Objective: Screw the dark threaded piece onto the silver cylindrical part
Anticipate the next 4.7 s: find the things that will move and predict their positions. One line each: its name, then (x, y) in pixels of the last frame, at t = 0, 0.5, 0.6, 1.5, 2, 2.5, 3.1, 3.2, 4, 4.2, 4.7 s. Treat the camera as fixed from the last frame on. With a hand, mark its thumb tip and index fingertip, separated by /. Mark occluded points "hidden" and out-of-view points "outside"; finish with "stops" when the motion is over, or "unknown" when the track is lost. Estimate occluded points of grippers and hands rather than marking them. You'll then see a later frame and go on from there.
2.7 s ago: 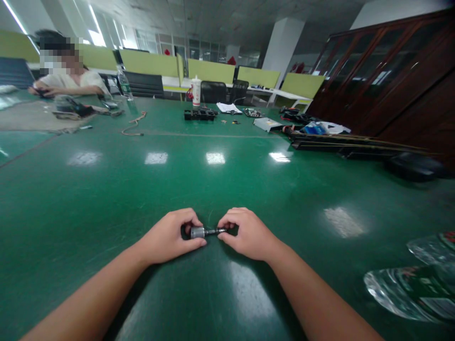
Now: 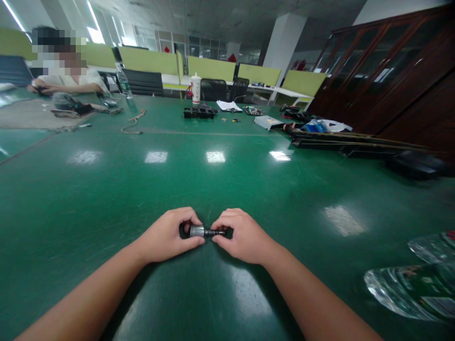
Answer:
dark threaded piece: (216, 232) (220, 231) (221, 231) (221, 230) (218, 232) (232, 227) (212, 234) (212, 233) (215, 233) (216, 233) (221, 232)
right hand: (215, 238)/(212, 235) (218, 236)/(215, 234) (218, 236)/(215, 234) (217, 235)/(215, 232) (217, 238)/(214, 236) (228, 233)/(225, 232) (210, 241)/(207, 234) (209, 240)/(207, 235) (213, 240)/(211, 236) (215, 239)/(213, 236) (218, 237)/(215, 235)

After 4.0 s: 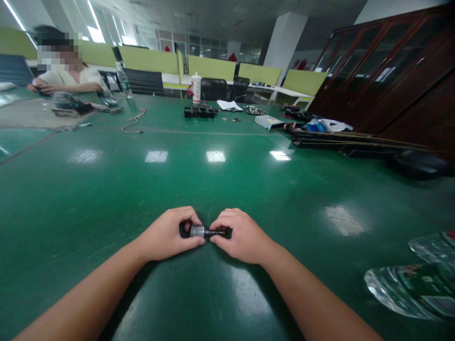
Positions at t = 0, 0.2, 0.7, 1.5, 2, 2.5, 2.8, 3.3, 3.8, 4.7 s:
dark threaded piece: (215, 232) (216, 232) (221, 231) (226, 228) (232, 226) (212, 232) (212, 231) (214, 231) (216, 231) (227, 226)
right hand: (213, 238)/(210, 235) (214, 238)/(212, 235) (218, 236)/(215, 234) (223, 232)/(220, 231) (229, 232)/(225, 229) (210, 238)/(207, 235) (210, 237)/(207, 233) (212, 236)/(209, 232) (216, 236)/(213, 232) (224, 234)/(222, 230)

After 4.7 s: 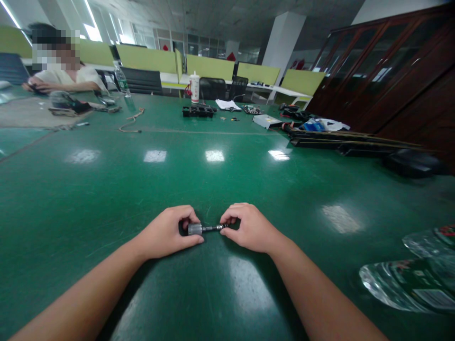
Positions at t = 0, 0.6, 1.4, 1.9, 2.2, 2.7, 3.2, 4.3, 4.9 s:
dark threaded piece: (226, 224) (226, 228) (213, 229) (214, 229) (214, 228) (215, 229) (218, 228) stops
right hand: (223, 232)/(221, 228) (222, 234)/(221, 231) (209, 235)/(207, 230) (210, 235)/(209, 230) (212, 234)/(210, 231) (213, 235)/(211, 231) (214, 233)/(213, 231) stops

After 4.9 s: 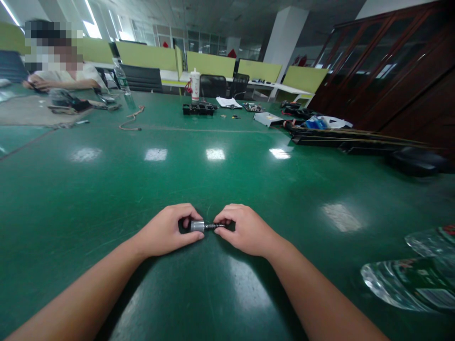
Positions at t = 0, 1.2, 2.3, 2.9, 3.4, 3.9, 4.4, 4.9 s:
dark threaded piece: (220, 225) (213, 227) (214, 228) (221, 226) (222, 225) (232, 220) (231, 222) (212, 227)
right hand: (217, 231)/(215, 228) (209, 233)/(207, 228) (213, 233)/(210, 230) (218, 231)/(215, 229) (220, 230)/(217, 228) (229, 224)/(225, 223) (227, 228)/(222, 225) (213, 230)/(211, 223)

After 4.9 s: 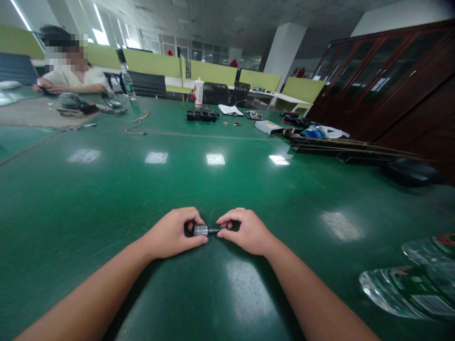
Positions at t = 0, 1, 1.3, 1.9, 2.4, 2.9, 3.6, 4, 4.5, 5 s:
dark threaded piece: (217, 230) (213, 231) (214, 229) (215, 231) (221, 228) (223, 228) (229, 222) (216, 226) stops
right hand: (219, 234)/(216, 226) (212, 240)/(209, 232) (211, 236)/(209, 230) (212, 236)/(210, 231) (220, 234)/(219, 230) (221, 234)/(220, 231) (227, 225)/(225, 224) (216, 232)/(210, 219) (220, 230)/(214, 223) (212, 233)/(210, 227)

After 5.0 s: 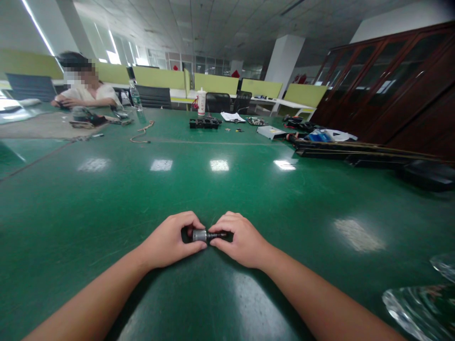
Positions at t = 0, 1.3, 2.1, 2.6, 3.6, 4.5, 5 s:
dark threaded piece: (214, 235) (214, 236) (216, 236) (218, 238) (226, 235) (230, 232) (215, 237)
right hand: (212, 242)/(209, 236) (211, 244)/(208, 238) (213, 243)/(211, 239) (215, 244)/(215, 240) (223, 241)/(225, 238) (225, 238)/(227, 235) (219, 242)/(213, 237)

